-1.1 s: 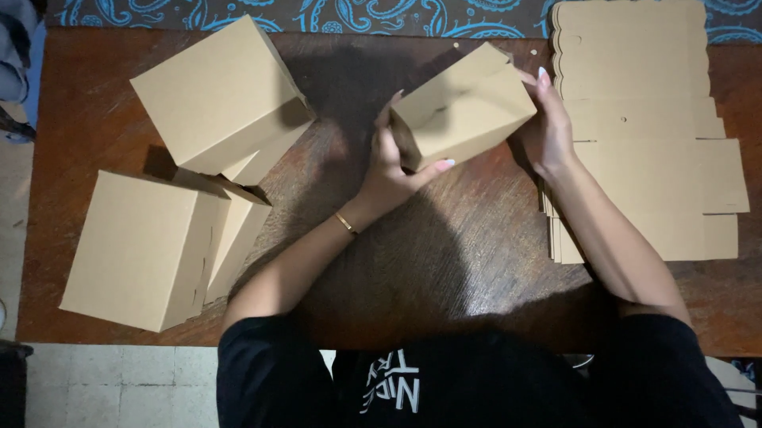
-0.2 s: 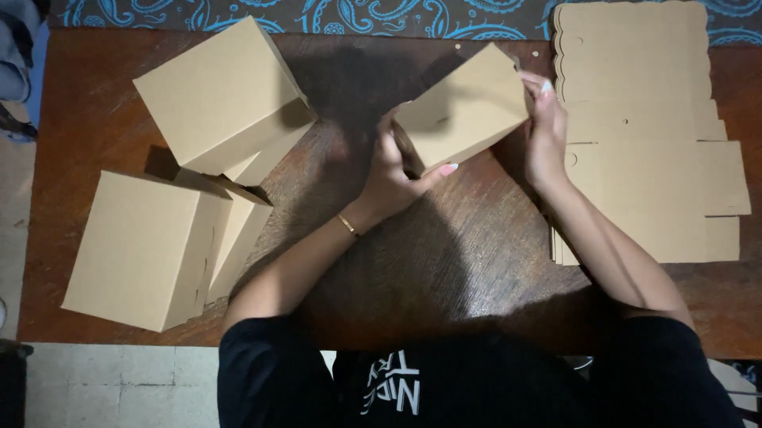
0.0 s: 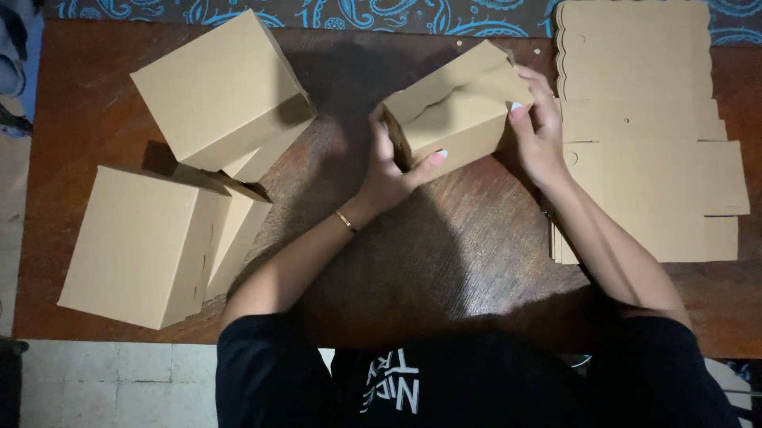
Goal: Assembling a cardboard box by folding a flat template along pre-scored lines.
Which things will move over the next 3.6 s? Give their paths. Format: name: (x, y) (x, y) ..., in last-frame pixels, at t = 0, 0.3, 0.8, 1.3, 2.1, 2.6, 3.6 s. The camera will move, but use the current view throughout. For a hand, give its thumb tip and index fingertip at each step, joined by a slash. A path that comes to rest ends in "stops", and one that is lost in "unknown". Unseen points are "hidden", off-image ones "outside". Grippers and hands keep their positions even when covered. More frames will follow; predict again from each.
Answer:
assembled brown cardboard box: (457, 111) (465, 125) (460, 129) (469, 115) (348, 36) (126, 146) (85, 256)
left hand: (441, 156)/(401, 102) (435, 159)/(402, 103) (428, 151)/(399, 93) (436, 151)/(404, 95) (461, 228)/(476, 172) (455, 215)/(478, 174) (455, 205)/(477, 170)
right hand: (519, 109)/(510, 76) (521, 131)/(509, 57) (515, 128)/(505, 79) (506, 151)/(503, 73) (421, 75)/outside (268, 151)/(220, 128) (187, 219)/(141, 219)

